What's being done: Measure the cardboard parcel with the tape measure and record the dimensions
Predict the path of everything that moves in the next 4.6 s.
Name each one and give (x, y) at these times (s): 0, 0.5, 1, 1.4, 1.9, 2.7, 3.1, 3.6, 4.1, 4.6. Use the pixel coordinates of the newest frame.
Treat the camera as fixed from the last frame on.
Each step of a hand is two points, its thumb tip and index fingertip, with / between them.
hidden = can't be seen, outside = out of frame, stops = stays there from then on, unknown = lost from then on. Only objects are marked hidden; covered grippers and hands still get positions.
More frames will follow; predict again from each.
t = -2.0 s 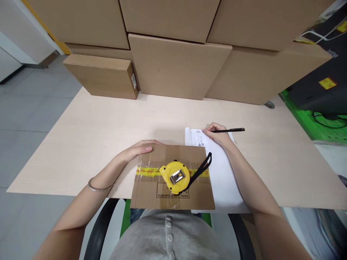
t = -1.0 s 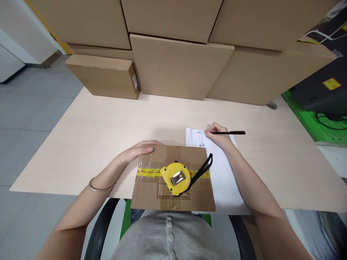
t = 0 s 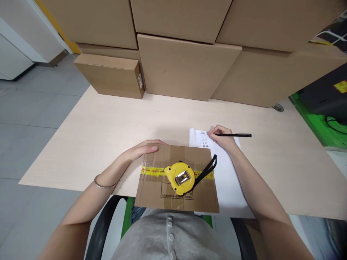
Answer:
black pen: (232, 135) (233, 135) (232, 136) (232, 135) (232, 134) (233, 133) (233, 133) (233, 133) (221, 123) (213, 135)
left hand: (157, 149)/(167, 148) (159, 148)/(167, 149) (160, 148)/(169, 149) (160, 148)/(169, 148) (160, 148)/(169, 148) (159, 148)/(168, 148) (159, 148)/(168, 148) (159, 148)/(168, 149) (159, 148)/(169, 149) (158, 148)/(165, 140)
right hand: (207, 132)/(214, 135) (207, 132)/(214, 135) (207, 132)/(213, 135) (207, 133)/(214, 136) (208, 133)/(214, 135) (207, 132)/(214, 135) (208, 132)/(215, 135) (208, 132)/(216, 135) (209, 128)/(221, 138) (210, 140)/(219, 148)

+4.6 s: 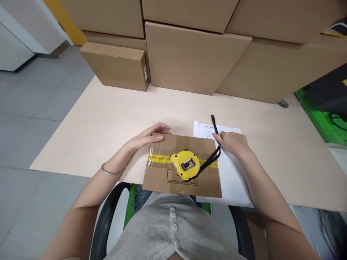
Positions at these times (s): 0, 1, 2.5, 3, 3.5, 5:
yellow tape measure: (187, 165) (155, 158) (240, 168) (173, 168) (243, 149) (173, 147)
black pen: (216, 128) (224, 131) stops
left hand: (164, 138)/(170, 130) (140, 142)/(159, 142) (149, 156)/(160, 144) (128, 145)/(157, 142) (144, 143)/(162, 143) unknown
right hand: (213, 133)/(221, 141) (156, 166)/(140, 150) (239, 173)/(232, 160) (179, 169)/(168, 163) (237, 146)/(233, 142) (164, 151)/(158, 146)

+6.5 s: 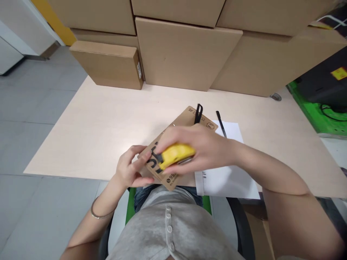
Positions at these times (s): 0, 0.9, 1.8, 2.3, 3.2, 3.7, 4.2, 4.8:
small cardboard parcel with yellow tape: hidden (185, 151) (185, 151) (184, 151) (162, 149) (168, 156) (173, 162) (174, 162)
yellow tape measure: (176, 155) (175, 108) (210, 111) (223, 116) (208, 99) (201, 124) (178, 153) (179, 152)
black pen: (222, 124) (222, 124) (222, 124) (222, 124) (222, 124) (222, 124) (222, 124) (233, 121)
right hand: (163, 167)/(156, 154) (164, 115)/(163, 103) (195, 120)/(197, 106) (207, 125)/(212, 111) (187, 104)/(193, 86) (198, 114)/(190, 96) (172, 148)/(175, 146) unknown

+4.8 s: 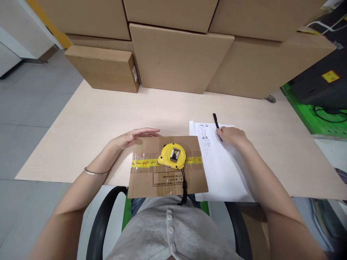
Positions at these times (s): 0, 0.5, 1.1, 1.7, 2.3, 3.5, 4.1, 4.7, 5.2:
left hand: (131, 137)/(157, 134) (147, 140)/(162, 138) stops

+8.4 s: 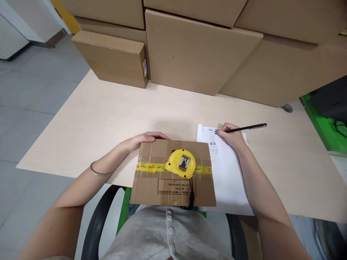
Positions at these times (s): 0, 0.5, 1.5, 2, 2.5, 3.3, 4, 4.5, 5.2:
small cardboard parcel with yellow tape: (174, 172) (174, 172) (174, 172) (174, 172) (174, 172) (174, 172) (175, 173) (181, 175) (190, 162)
yellow tape measure: (181, 164) (181, 164) (181, 166) (149, 166) (223, 168) (219, 170) (177, 161) (196, 161) (231, 160)
black pen: (244, 129) (242, 126) (211, 140) stops
left hand: (156, 141)/(168, 142) (156, 141)/(169, 142) (136, 147)/(152, 146) (134, 152)/(151, 148) (142, 163)/(151, 148) (142, 160)/(150, 147) (140, 175)/(145, 135) (140, 166)/(145, 137) (123, 154)/(155, 127)
right hand: (216, 131)/(224, 134) (214, 130)/(224, 134) (173, 180)/(172, 152) (142, 176)/(134, 163) (217, 177)/(215, 162) (213, 178)/(208, 164) (168, 174)/(172, 156) unknown

